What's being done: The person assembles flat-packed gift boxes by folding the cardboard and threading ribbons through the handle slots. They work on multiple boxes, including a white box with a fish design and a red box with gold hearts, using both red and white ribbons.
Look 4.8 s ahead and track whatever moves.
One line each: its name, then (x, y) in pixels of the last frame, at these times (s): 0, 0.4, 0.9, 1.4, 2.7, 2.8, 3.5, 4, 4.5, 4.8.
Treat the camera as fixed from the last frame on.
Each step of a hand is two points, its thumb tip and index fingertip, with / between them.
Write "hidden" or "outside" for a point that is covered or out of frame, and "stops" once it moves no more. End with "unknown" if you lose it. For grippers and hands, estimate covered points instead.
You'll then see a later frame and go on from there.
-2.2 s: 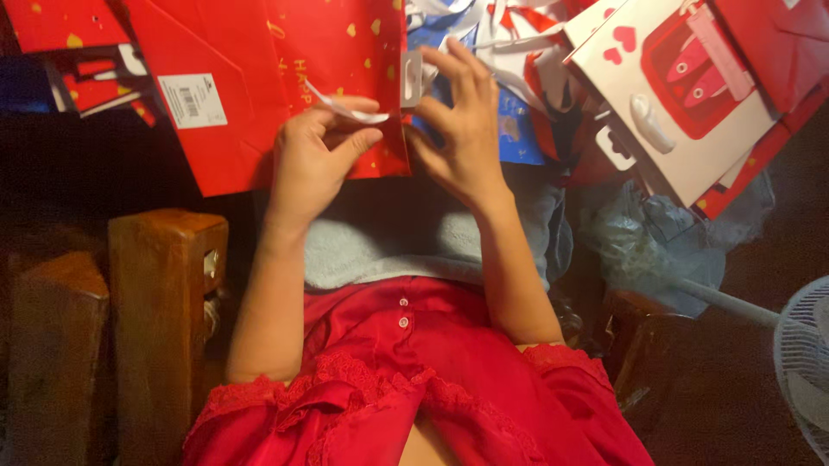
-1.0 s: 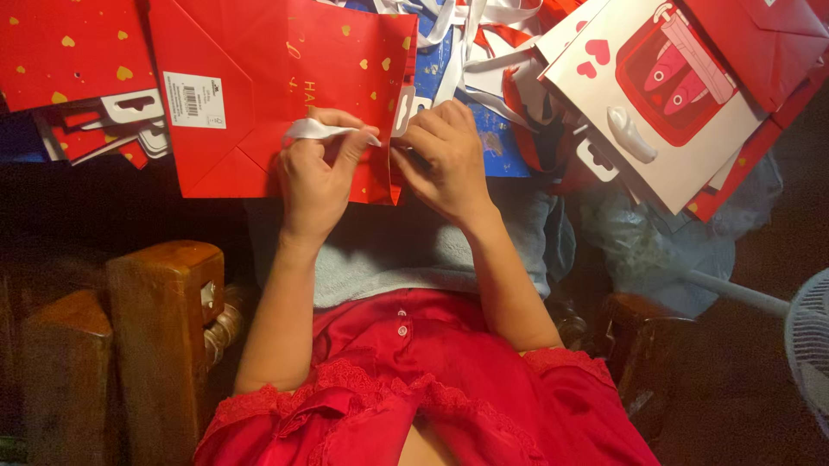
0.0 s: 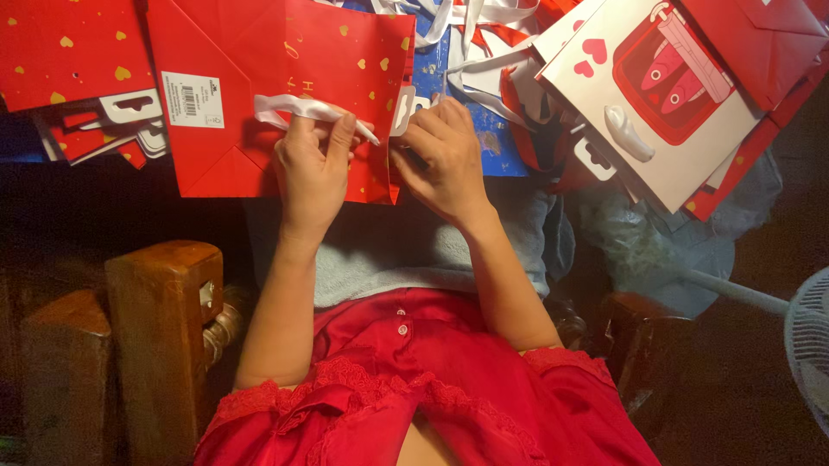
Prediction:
white satin ribbon: (288, 107) (288, 96) (286, 84) (296, 73) (349, 64) (347, 72) (359, 60) (180, 66) (177, 68) (338, 120)
left hand: (357, 114)/(351, 120) (371, 136)/(365, 127) (373, 136)/(364, 128) (375, 136)/(366, 130) (373, 129)/(361, 104) (367, 122)/(363, 110) (368, 128)/(364, 124) outside outside (343, 92)/(319, 61)
right hand: (393, 151)/(397, 140) (393, 152)/(395, 138) (394, 151)/(396, 138) (395, 149)/(401, 138) (396, 151)/(399, 136) (396, 150)/(400, 139) (394, 151)/(397, 134) (394, 149)/(399, 132) (394, 150)/(397, 129) (414, 129)/(411, 94)

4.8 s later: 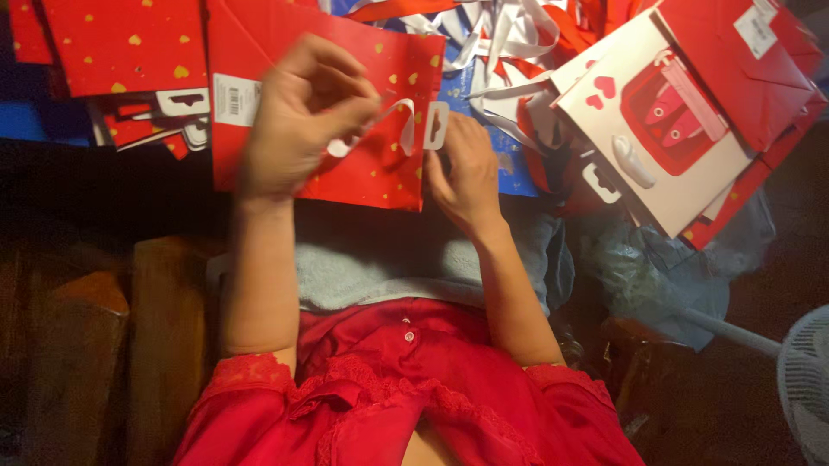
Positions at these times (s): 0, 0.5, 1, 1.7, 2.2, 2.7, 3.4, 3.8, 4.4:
red Valentine's gift bag with gold hearts: (321, 104) (325, 109) (326, 119) (339, 120) stops
white satin ribbon: (363, 133) (398, 121) (401, 121) (342, 129) (381, 162) (382, 141) (397, 142) (404, 139) (404, 140)
left hand: (370, 108)/(352, 79) (407, 97)/(389, 68) (411, 105)/(405, 74) (342, 81)/(349, 69) (415, 122)/(416, 110) (413, 125)/(413, 108) (433, 156)/(423, 99) (431, 158)/(427, 102) (431, 157)/(427, 106)
right hand: (430, 149)/(430, 116) (434, 141)/(435, 83) (421, 117)/(428, 100) (445, 123)/(448, 105) (436, 126)/(435, 102) (460, 107)/(460, 85) (435, 124)/(443, 74) (455, 110)/(460, 91) (445, 115)/(456, 92)

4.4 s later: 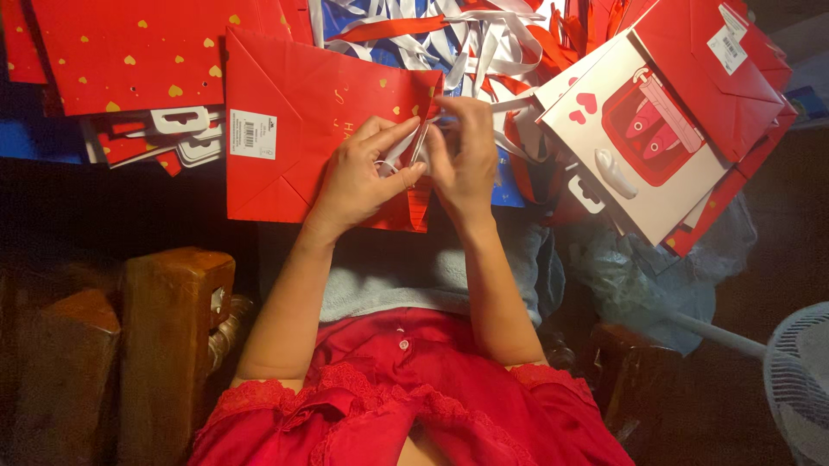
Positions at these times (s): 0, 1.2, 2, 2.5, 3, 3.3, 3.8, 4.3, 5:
red Valentine's gift bag with gold hearts: (330, 136) (330, 136) (331, 136) (332, 135) (332, 135) (336, 131) (355, 137) (360, 192) (365, 194)
white satin ribbon: (395, 153) (391, 157) (407, 147) (417, 144) (419, 142) (421, 144) (427, 183) (395, 256) (405, 229)
left hand: (422, 170)/(417, 120) (422, 172)/(419, 121) (426, 175)/(412, 105) (430, 168)/(410, 102) (429, 163)/(399, 97) (430, 180)/(416, 103) (417, 233)/(438, 190) (320, 261)/(355, 209) (367, 279)/(380, 248)
right hand: (434, 128)/(445, 106) (430, 130)/(433, 119) (436, 127)/(442, 107) (433, 135)/(437, 120) (450, 119)/(454, 116) (454, 111)/(459, 104) (405, 189)/(398, 181) (426, 363)/(396, 307) (443, 235)/(448, 237)

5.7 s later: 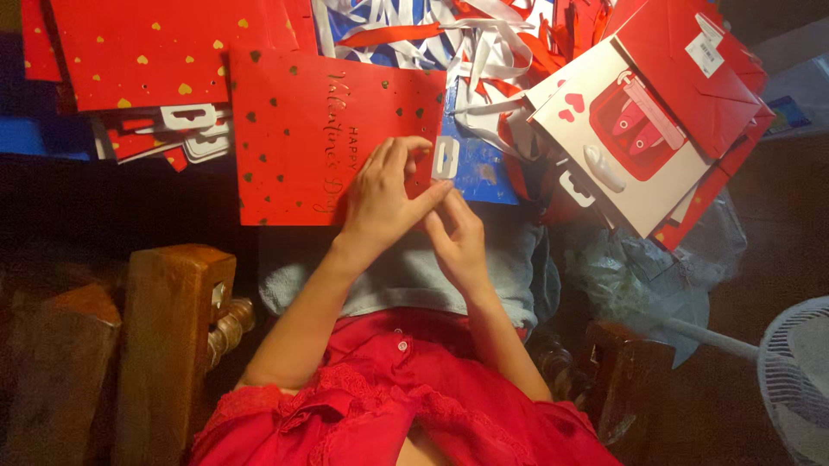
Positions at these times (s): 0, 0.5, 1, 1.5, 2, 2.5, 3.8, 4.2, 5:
red satin ribbon: hidden hidden hidden (526, 142) (498, 150) (498, 149) (521, 175) (519, 172) (512, 181)
left hand: (446, 185)/(427, 148) (440, 195)/(427, 136) (413, 178)/(411, 138) (411, 180)/(411, 139) (420, 180)/(418, 142) (420, 181)/(417, 143) (411, 178)/(415, 144) (411, 181)/(417, 146) (404, 175)/(412, 141)
right hand: (429, 212)/(429, 185) (492, 154)/(491, 136) (485, 118)/(482, 90) (519, 153)/(520, 128) (512, 158)/(512, 137) (506, 161)/(506, 145) (426, 187)/(438, 180) (420, 177)/(433, 171) (410, 196)/(419, 179)

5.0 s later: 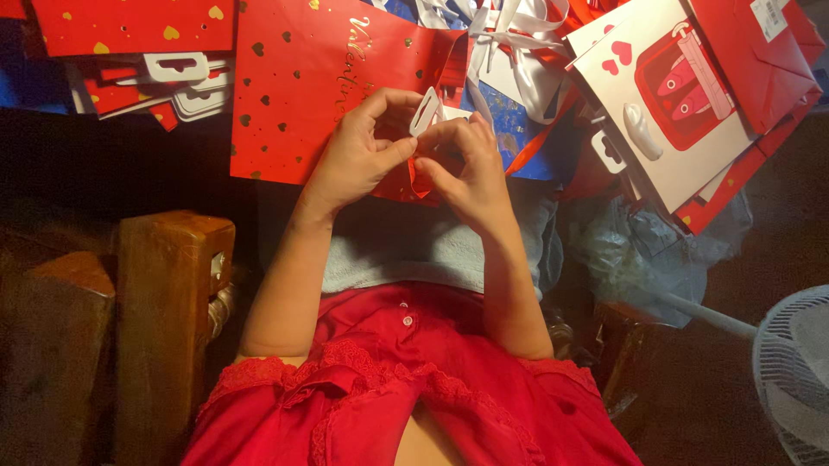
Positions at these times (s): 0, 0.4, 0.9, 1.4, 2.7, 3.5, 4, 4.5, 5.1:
left hand: (413, 140)/(424, 103) (413, 140)/(423, 103) (414, 139)/(422, 103) (415, 139)/(424, 102) (418, 153)/(430, 134) (414, 135)/(414, 130) (415, 138)/(418, 136) (421, 141)/(421, 124) (417, 144)/(419, 119)
right hand: (419, 163)/(429, 145) (421, 155)/(428, 149) (442, 153)/(433, 146) (453, 142)/(453, 133) (432, 157)/(441, 151) (434, 162)/(438, 142) (440, 150)/(449, 131) stops

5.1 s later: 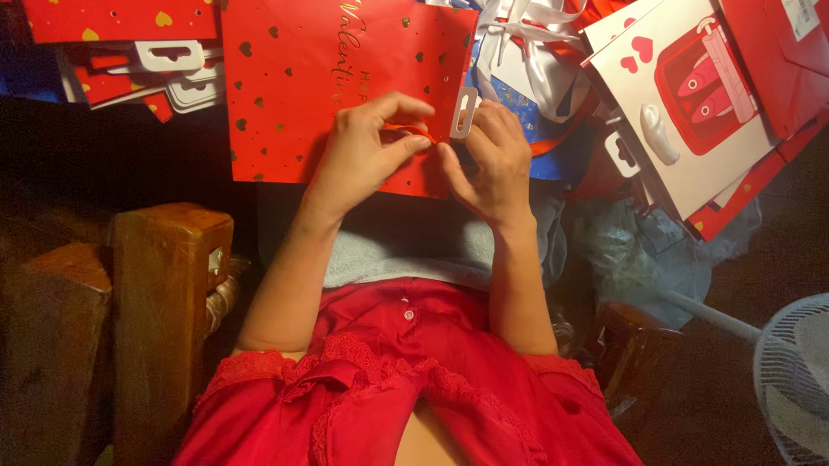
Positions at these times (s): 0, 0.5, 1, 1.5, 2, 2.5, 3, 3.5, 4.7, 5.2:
red Valentine's gift bag with gold hearts: (343, 87) (344, 86) (342, 84) (369, 64) (365, 60) (364, 58) (367, 55) (365, 56) stops
red satin ribbon: (541, 148) (421, 128) (428, 137) (432, 116) (426, 100) (415, 89) (410, 93) (411, 93) (398, 190) (363, 112)
left hand: (421, 137)/(424, 111) (428, 127)/(420, 118) (423, 127)/(418, 127) (453, 121)/(444, 109) (452, 98)/(442, 96) (436, 79)/(429, 78) (439, 80)/(431, 83) (439, 85)/(429, 79) (448, 96)/(444, 93) (341, 116)/(335, 96)
right hand: (442, 146)/(452, 127) (445, 146)/(455, 128) (444, 148)/(450, 129) (472, 120)/(475, 109) (469, 125)/(471, 105) (477, 114)/(479, 102) (477, 114)/(481, 106) (475, 119)/(481, 107) stops

